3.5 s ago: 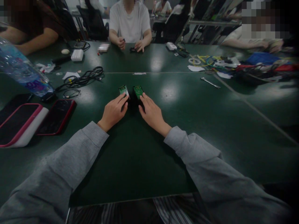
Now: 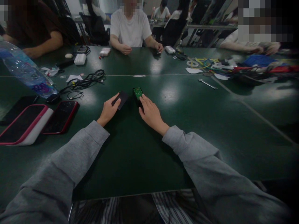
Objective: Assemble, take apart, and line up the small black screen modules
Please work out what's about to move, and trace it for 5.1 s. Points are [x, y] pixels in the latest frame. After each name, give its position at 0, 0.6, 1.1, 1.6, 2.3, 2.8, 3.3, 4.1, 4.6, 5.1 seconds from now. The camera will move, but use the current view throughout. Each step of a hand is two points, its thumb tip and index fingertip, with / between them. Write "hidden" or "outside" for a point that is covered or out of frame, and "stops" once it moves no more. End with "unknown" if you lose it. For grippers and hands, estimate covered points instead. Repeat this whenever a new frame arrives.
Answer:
black plastic module case: [121, 100] [116, 99] [121, 104] [127, 110] [133, 107] [134, 110] [134, 110] [131, 105] stops
green circuit board with screen: [120, 97] [117, 99] [122, 103] [127, 110] hidden hidden hidden hidden hidden hidden
left hand: [121, 100]/[120, 93] [113, 96]/[122, 95] [117, 97]/[126, 97] [123, 102]/[128, 103] [128, 104]/[134, 105] [132, 117]/[136, 109] [133, 117]/[135, 109] [132, 112]/[133, 104] [132, 112]/[134, 104] [135, 111]/[131, 102]
right hand: [141, 108]/[138, 97] [141, 108]/[139, 97] [138, 107]/[136, 97] [132, 111]/[137, 97] [134, 103]/[136, 94] [133, 106]/[134, 98] [135, 106]/[137, 96] [132, 108]/[134, 101] [132, 108]/[134, 101] [135, 106]/[137, 97]

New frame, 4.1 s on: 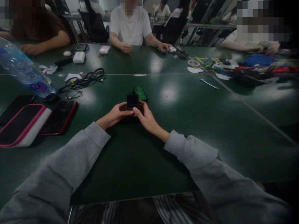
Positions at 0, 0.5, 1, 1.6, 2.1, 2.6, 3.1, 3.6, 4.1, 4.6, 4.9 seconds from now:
black plastic module case: [133, 105] [133, 105] [134, 104] [130, 104] [134, 103] [124, 106] [135, 93] [154, 91] stops
black plastic module case: [141, 95] [141, 95] [141, 95] [141, 95] [141, 95] [141, 95] [141, 95] [141, 95] [137, 98] [139, 101] [147, 119]
green circuit board with screen: [141, 93] [141, 93] [141, 93] [141, 93] [141, 93] [141, 93] [141, 93] [141, 93] [137, 94] [141, 97] [149, 116]
left hand: [134, 113]/[134, 104] [133, 113]/[135, 104] [136, 111]/[132, 102] [135, 107]/[127, 97] [129, 102]/[132, 98] [114, 94]/[132, 97] [112, 96]/[126, 96] stops
right hand: [134, 108]/[136, 101] [134, 108]/[135, 101] [136, 107]/[139, 97] [128, 118]/[132, 98] [129, 114]/[139, 95] [129, 116]/[129, 97] [141, 106]/[144, 87] [157, 95]/[160, 87] [141, 105]/[141, 92] [142, 109]/[140, 104] [157, 129]/[152, 128]

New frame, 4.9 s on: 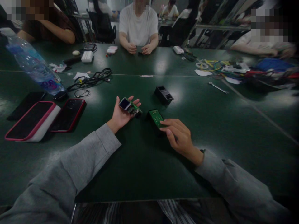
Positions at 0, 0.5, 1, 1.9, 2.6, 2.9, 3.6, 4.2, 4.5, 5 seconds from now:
green circuit board with screen: [130, 107] [130, 107] [136, 100] [149, 96] [149, 96] [149, 96] [153, 93] stops
black plastic module case: [156, 121] [163, 134] stops
green circuit board with screen: [157, 118] [163, 132] stops
left hand: [118, 96]/[132, 96] [118, 96]/[132, 96] [122, 95]/[138, 98] [152, 122]/[152, 106] [156, 134]/[155, 111] [149, 115]/[147, 102] [153, 103]/[154, 92] [166, 136]/[168, 119] [161, 125]/[158, 110] [158, 122]/[159, 116]
right hand: [165, 132]/[159, 131] [133, 114]/[131, 99] [136, 106]/[137, 96] [163, 105]/[160, 101] [164, 110]/[162, 104] [163, 103]/[164, 92] [168, 101]/[167, 92] [172, 99]/[172, 89] [170, 100]/[167, 93] [165, 104]/[161, 98]

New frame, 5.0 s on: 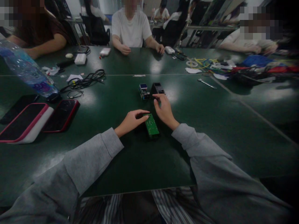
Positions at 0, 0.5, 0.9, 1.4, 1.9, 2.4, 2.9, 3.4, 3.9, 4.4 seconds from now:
black plastic module case: [151, 128] [142, 114] [141, 113] [135, 108] [122, 106] [124, 111] [121, 106] [133, 90] [130, 91] [129, 92]
green circuit board with screen: [152, 125] [143, 112] [142, 110] [137, 108] hidden hidden hidden [115, 103] [111, 103] [111, 104]
left hand: [149, 117]/[150, 112] [138, 106]/[138, 102] [137, 105]/[136, 99] [133, 101]/[130, 97] [114, 95]/[133, 99] [116, 93]/[133, 95] [113, 90]/[130, 93] [108, 89]/[124, 91] [106, 89]/[121, 90] [106, 89]/[120, 90]
right hand: [156, 100]/[152, 95] [151, 101]/[149, 99] [137, 113]/[137, 102] [137, 109]/[138, 97] [126, 115]/[119, 103] [124, 120]/[127, 101] [121, 115]/[120, 98] [132, 100]/[134, 83] [129, 97]/[129, 87] [124, 96]/[128, 87]

